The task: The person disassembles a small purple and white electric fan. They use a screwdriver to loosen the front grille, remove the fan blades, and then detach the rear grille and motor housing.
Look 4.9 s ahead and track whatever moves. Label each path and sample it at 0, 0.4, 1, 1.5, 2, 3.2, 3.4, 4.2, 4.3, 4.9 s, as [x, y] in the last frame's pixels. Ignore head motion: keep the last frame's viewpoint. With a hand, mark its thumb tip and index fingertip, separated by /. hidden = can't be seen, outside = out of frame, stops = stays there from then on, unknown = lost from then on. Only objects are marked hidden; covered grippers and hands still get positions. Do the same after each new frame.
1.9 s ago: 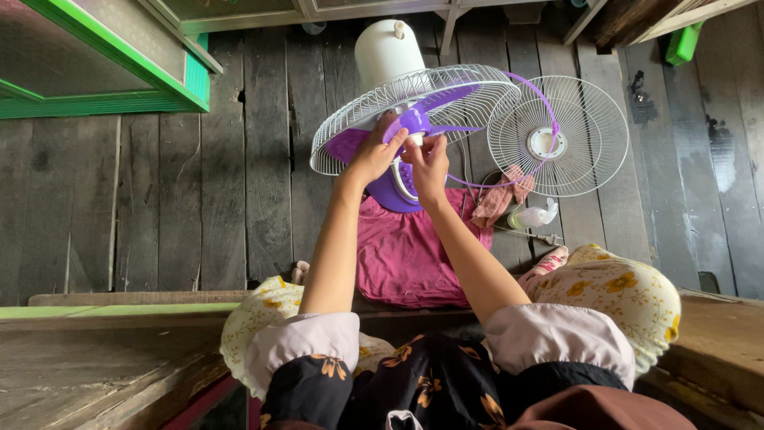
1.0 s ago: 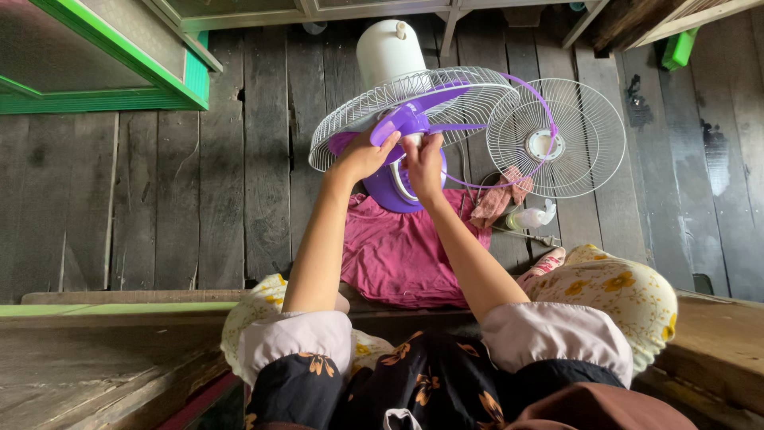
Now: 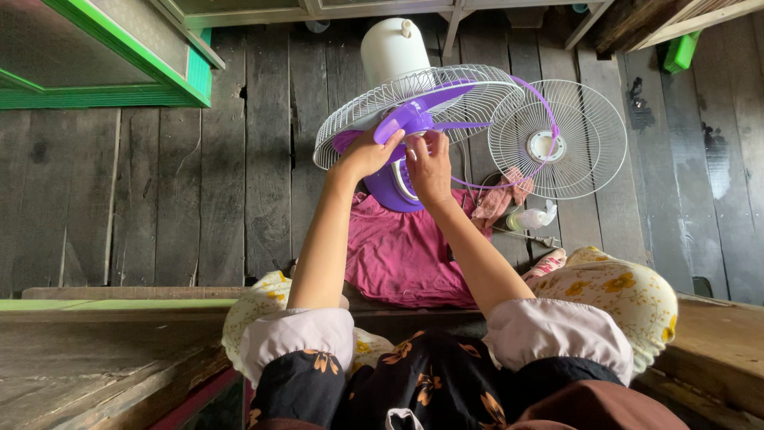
right hand: [409, 149]/[412, 138] [421, 140]/[425, 142] [404, 154]/[412, 138] [412, 144]/[428, 138] [424, 138]/[433, 136] [428, 133]/[432, 131] [402, 150]/[416, 129] [430, 139]/[424, 142] [432, 140]/[420, 143] [407, 149]/[420, 133]

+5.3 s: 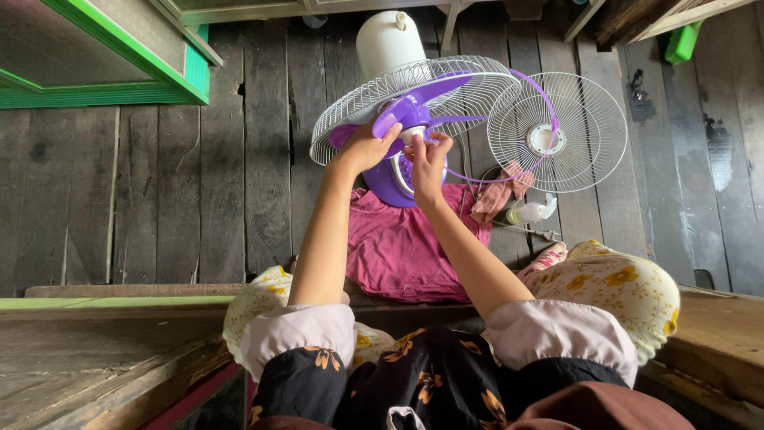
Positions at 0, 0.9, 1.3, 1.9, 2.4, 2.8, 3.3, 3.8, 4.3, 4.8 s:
right hand: [417, 137]/[429, 135] [402, 140]/[422, 129] [426, 135]/[417, 139] [400, 141]/[426, 129] [426, 136]/[406, 141] [399, 147]/[427, 129] [423, 135]/[418, 138] [424, 136]/[428, 134] [425, 135]/[414, 140] [401, 140]/[430, 125]

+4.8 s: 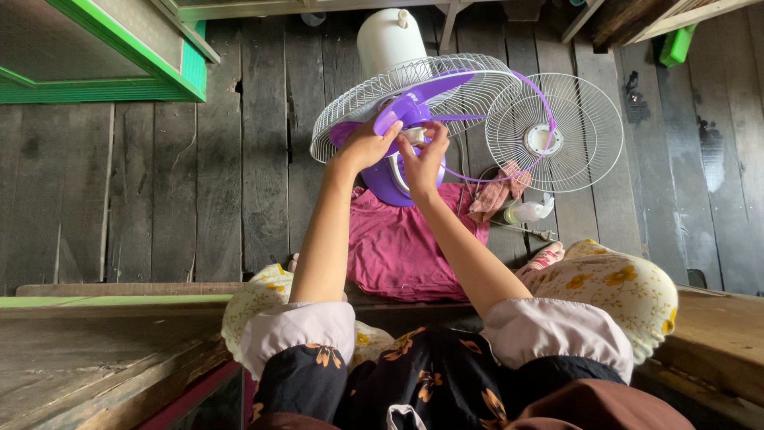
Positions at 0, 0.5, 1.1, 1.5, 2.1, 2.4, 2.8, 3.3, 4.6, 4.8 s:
right hand: [401, 137]/[430, 122] [432, 133]/[412, 139] [415, 136]/[425, 129] [424, 134]/[428, 134] [406, 136]/[427, 123] [409, 138]/[425, 127] [431, 137]/[420, 136] [432, 134]/[414, 140] [415, 133]/[421, 132] [427, 132]/[412, 137]

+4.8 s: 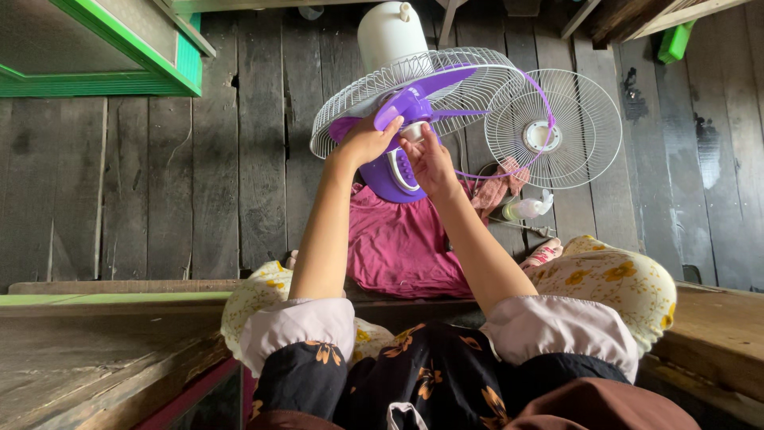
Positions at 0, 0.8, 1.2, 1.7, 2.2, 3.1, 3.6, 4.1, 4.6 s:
small white blade cap: [413, 131] [449, 158] [483, 162] [479, 153] [478, 149] [470, 147] stops
left hand: [401, 119]/[395, 109] [391, 117]/[387, 108] [396, 148]/[385, 133] [432, 177]/[431, 174] [434, 174]/[432, 169] [371, 164]/[368, 153] [356, 142]/[337, 126] [373, 120]/[374, 112] [379, 127]/[378, 118]
right hand: [427, 127]/[412, 132] [460, 158]/[456, 156] [481, 161]/[490, 159] [476, 155]/[484, 145] [481, 154]/[486, 143] [437, 141]/[439, 133] [414, 112]/[406, 113] [408, 118]/[413, 108] [412, 128]/[421, 110]

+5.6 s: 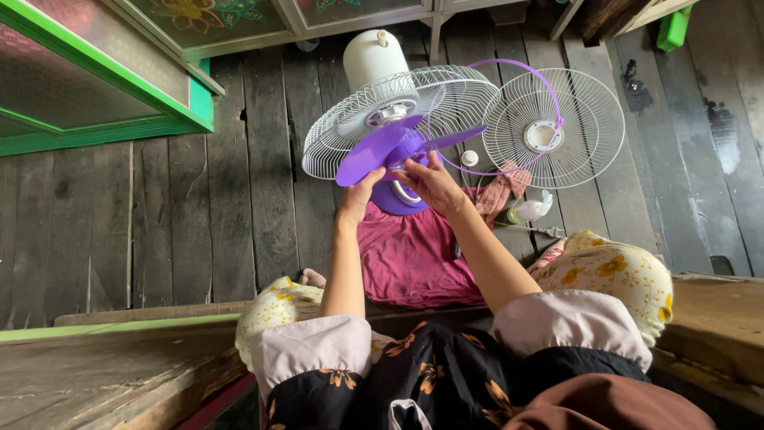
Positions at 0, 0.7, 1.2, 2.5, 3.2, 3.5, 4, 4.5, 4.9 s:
purple three-blade fan propeller: [403, 149] [483, 169] [551, 139] [547, 123] [529, 128] stops
left hand: [382, 169]/[381, 158] [453, 171]/[455, 171] [483, 166]/[482, 157] [495, 151]/[495, 144] [405, 180]/[406, 173] [382, 165]/[389, 159] [370, 104]/[341, 85] [367, 107]/[340, 89] [370, 108]/[341, 91]
right hand: [410, 162]/[413, 149] [490, 179]/[488, 176] [546, 151]/[542, 153] [528, 149]/[532, 148] [480, 148]/[481, 143] [428, 137]/[426, 139] [384, 117]/[399, 118] stops

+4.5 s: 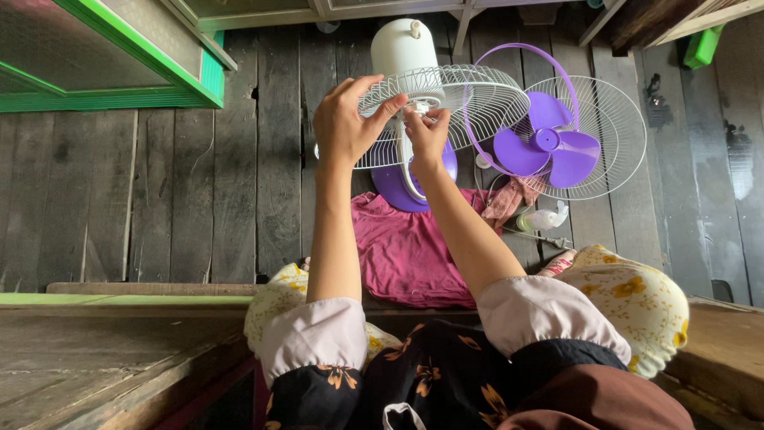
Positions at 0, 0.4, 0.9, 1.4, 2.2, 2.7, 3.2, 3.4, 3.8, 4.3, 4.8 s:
right hand: [410, 109]/[426, 114] [410, 108]/[426, 113] [420, 110]/[427, 117] [414, 110]/[430, 114] [414, 130]/[426, 107] [434, 107]/[432, 112] [418, 136]/[419, 124] [433, 123]/[435, 120] [425, 109]/[433, 112] [406, 120]/[425, 109] [438, 108]/[427, 113]

